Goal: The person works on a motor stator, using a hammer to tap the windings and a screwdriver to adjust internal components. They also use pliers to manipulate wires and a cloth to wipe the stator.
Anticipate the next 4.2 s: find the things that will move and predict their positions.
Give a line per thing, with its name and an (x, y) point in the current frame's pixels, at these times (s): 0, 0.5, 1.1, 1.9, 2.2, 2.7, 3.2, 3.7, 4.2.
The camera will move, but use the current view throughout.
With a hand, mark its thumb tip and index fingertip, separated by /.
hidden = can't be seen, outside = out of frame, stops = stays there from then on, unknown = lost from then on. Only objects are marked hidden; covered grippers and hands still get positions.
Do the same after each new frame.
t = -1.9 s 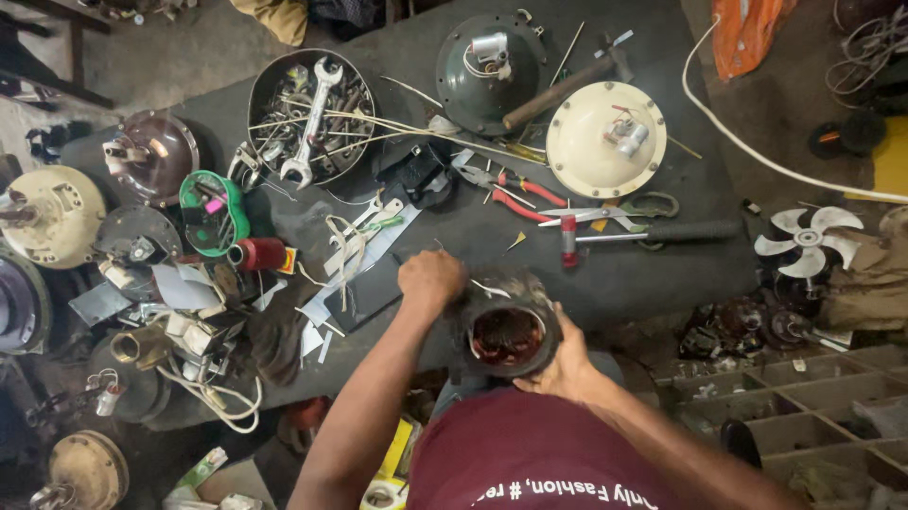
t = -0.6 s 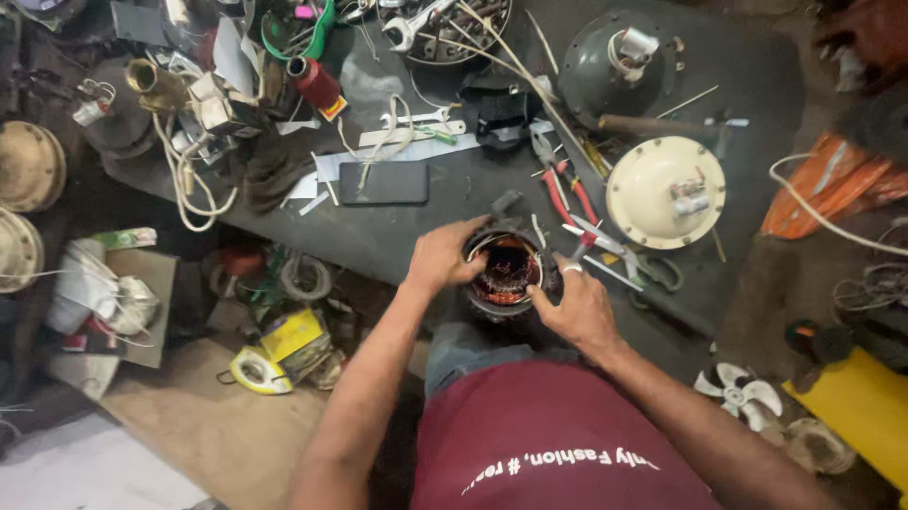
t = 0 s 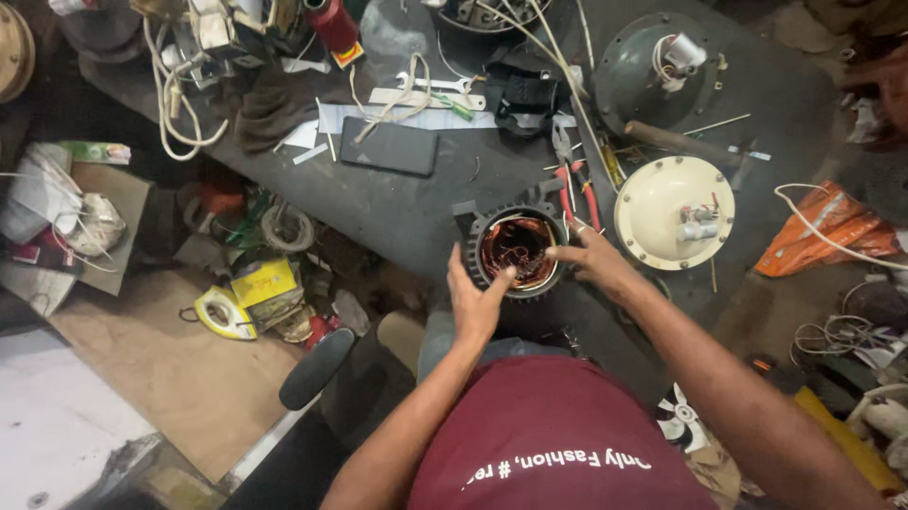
dark finned motor stator with copper windings: (516, 251) (494, 245) (485, 241) stops
left hand: (509, 272)/(453, 246) (472, 236)/(468, 190) (435, 282)/(423, 261) (490, 275)/(488, 250) (483, 271)/(487, 257) (504, 259)/(501, 248) (441, 261)/(437, 246) (486, 266)/(488, 259) (473, 332)/(477, 323)
right hand: (551, 251)/(569, 221) (521, 281)/(524, 264) (549, 273)/(550, 266) (556, 273)/(556, 262) (559, 283)/(559, 273) (527, 275)/(525, 248) (505, 275)/(503, 249) (578, 232)/(572, 231) (583, 250)/(584, 249)

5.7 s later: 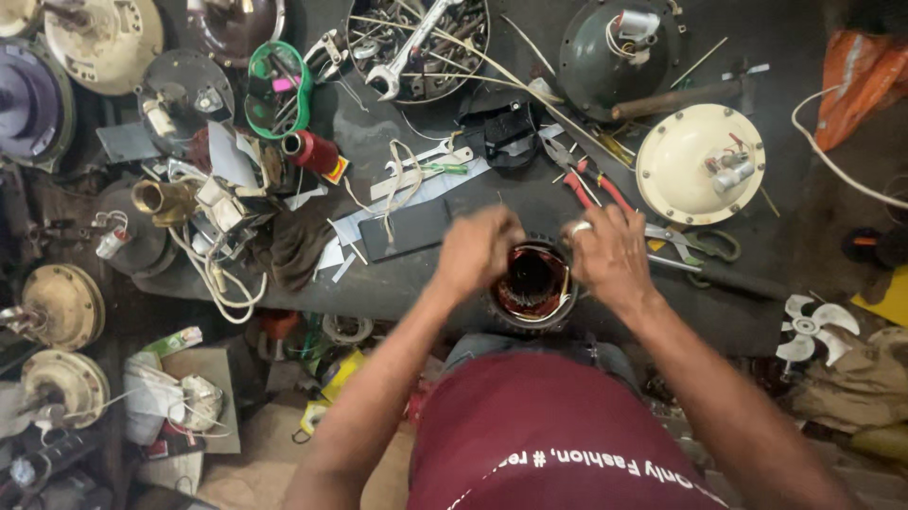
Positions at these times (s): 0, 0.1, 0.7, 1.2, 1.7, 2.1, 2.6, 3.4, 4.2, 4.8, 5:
left hand: (513, 236)/(510, 228) (490, 210)/(490, 207) (474, 272)/(467, 254) (504, 297)/(503, 284) (508, 288)/(500, 278) (502, 322)/(501, 311) (496, 335)/(497, 323) (484, 297)/(487, 280) (514, 275)/(509, 267) (528, 307)/(521, 290) (522, 304)/(515, 289)
right hand: (575, 239)/(568, 232) (573, 235)/(569, 229) (524, 278)/(533, 274) (556, 272)/(548, 271) (554, 258)/(548, 258) (535, 300)/(517, 289) (498, 260)/(498, 252) (539, 278)/(531, 268) (578, 343)/(556, 333) (598, 316)/(580, 297) (604, 297)/(588, 277)

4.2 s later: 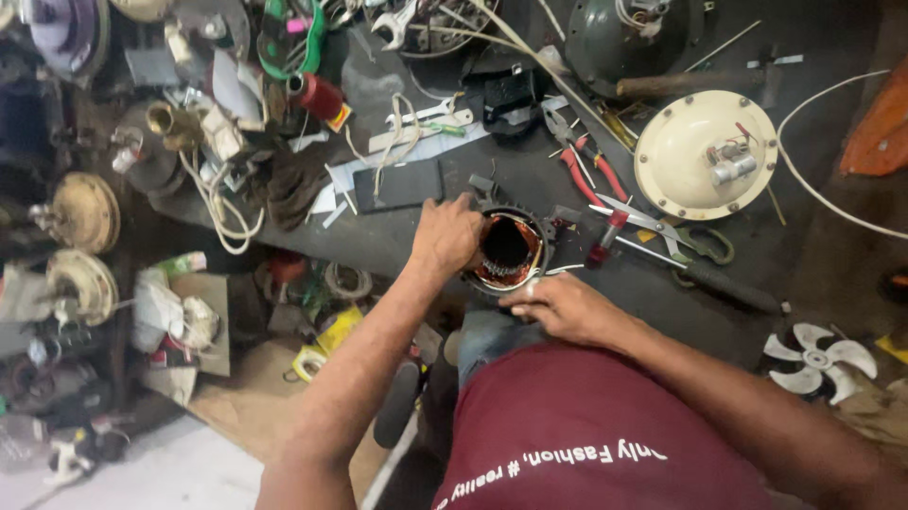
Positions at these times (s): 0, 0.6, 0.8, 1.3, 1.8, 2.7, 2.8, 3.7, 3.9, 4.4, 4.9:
left hand: (478, 247)/(475, 240) (479, 276)/(477, 260) (477, 274)/(473, 260) (416, 284)/(423, 263) (397, 261)/(402, 245) (485, 282)/(498, 250) (487, 275)/(492, 267) (427, 303)/(442, 294) (414, 316)/(434, 288) (462, 275)/(472, 264) (488, 295)/(488, 295)
right hand: (518, 315)/(500, 304) (541, 292)/(529, 273) (548, 273)/(539, 253) (465, 266)/(473, 259) (507, 333)/(501, 328) (529, 325)/(529, 316) (508, 333)/(510, 326) (590, 309)/(582, 315) (566, 306)/(578, 291) (513, 290)/(506, 283) (513, 289)/(503, 285)

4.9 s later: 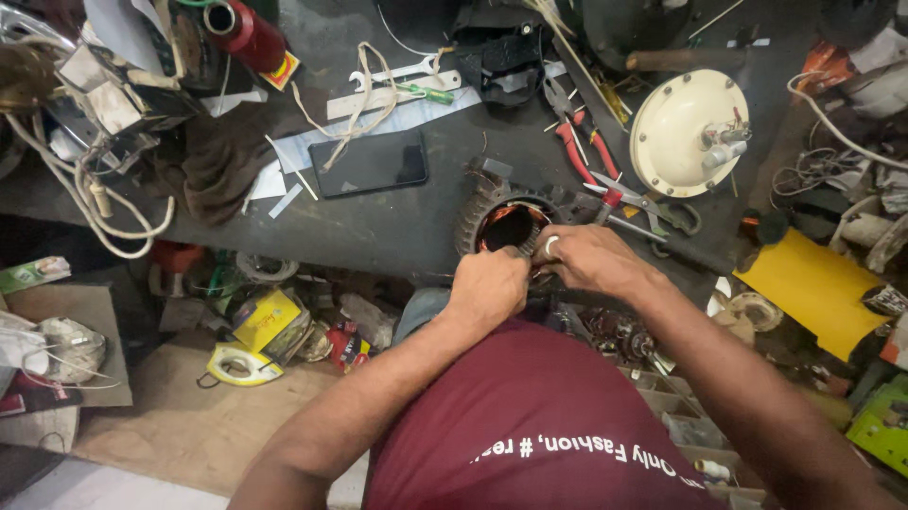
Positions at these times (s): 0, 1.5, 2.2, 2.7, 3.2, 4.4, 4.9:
left hand: (518, 277)/(514, 276) (521, 273)/(511, 258) (512, 262)/(507, 262) (522, 300)/(519, 262) (522, 299)/(516, 265) (534, 309)/(515, 267) (535, 313)/(528, 295)
right hand: (554, 271)/(538, 267) (547, 257)/(531, 248) (540, 245)/(541, 240) (540, 243)/(533, 237) (548, 282)/(518, 252) (562, 293)/(539, 267) (576, 297)/(548, 282)

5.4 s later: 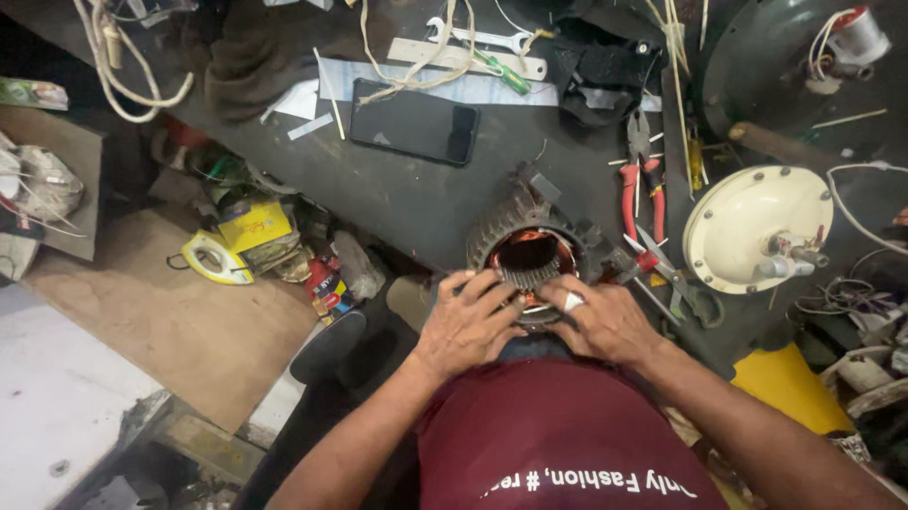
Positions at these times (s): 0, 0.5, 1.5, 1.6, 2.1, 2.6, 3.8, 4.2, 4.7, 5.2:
left hand: (517, 334)/(521, 302) (502, 328)/(491, 282) (521, 297)/(523, 289) (519, 295)/(524, 285) (508, 318)/(515, 264) (512, 326)/(517, 264) (507, 315)/(517, 295) (506, 313)/(518, 298) (511, 320)/(525, 287) (520, 341)/(533, 320)
right hand: (549, 331)/(538, 294) (568, 352)/(562, 296) (544, 304)/(556, 298) (544, 297)/(551, 292) (562, 313)/(569, 297) (522, 304)/(532, 303) (541, 304)/(536, 284) (543, 294)/(545, 285) (562, 339)/(576, 308) (542, 365)/(532, 350)

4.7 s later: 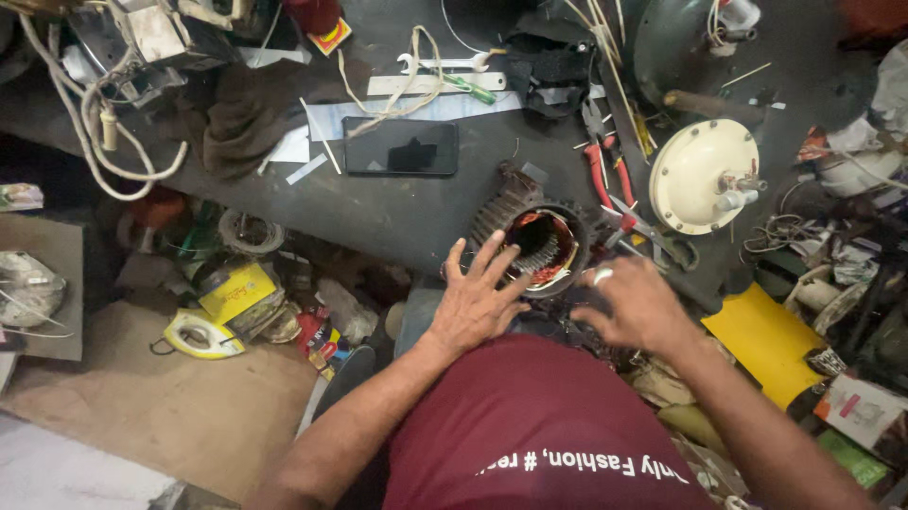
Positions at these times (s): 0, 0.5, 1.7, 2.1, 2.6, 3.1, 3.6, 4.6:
left hand: (525, 309)/(531, 275) (540, 323)/(549, 299) (555, 357)/(558, 346) (540, 367)/(543, 353) (564, 327)/(542, 299) (538, 335)/(537, 318) (535, 347)/(544, 335) (539, 349)/(548, 336)
right hand: (576, 313)/(580, 282) (564, 341)/(551, 330) (628, 236)/(612, 242) (583, 323)/(578, 309) (598, 277)/(591, 265) (628, 252)/(613, 254) (606, 257)/(592, 257) (594, 340)/(588, 333)

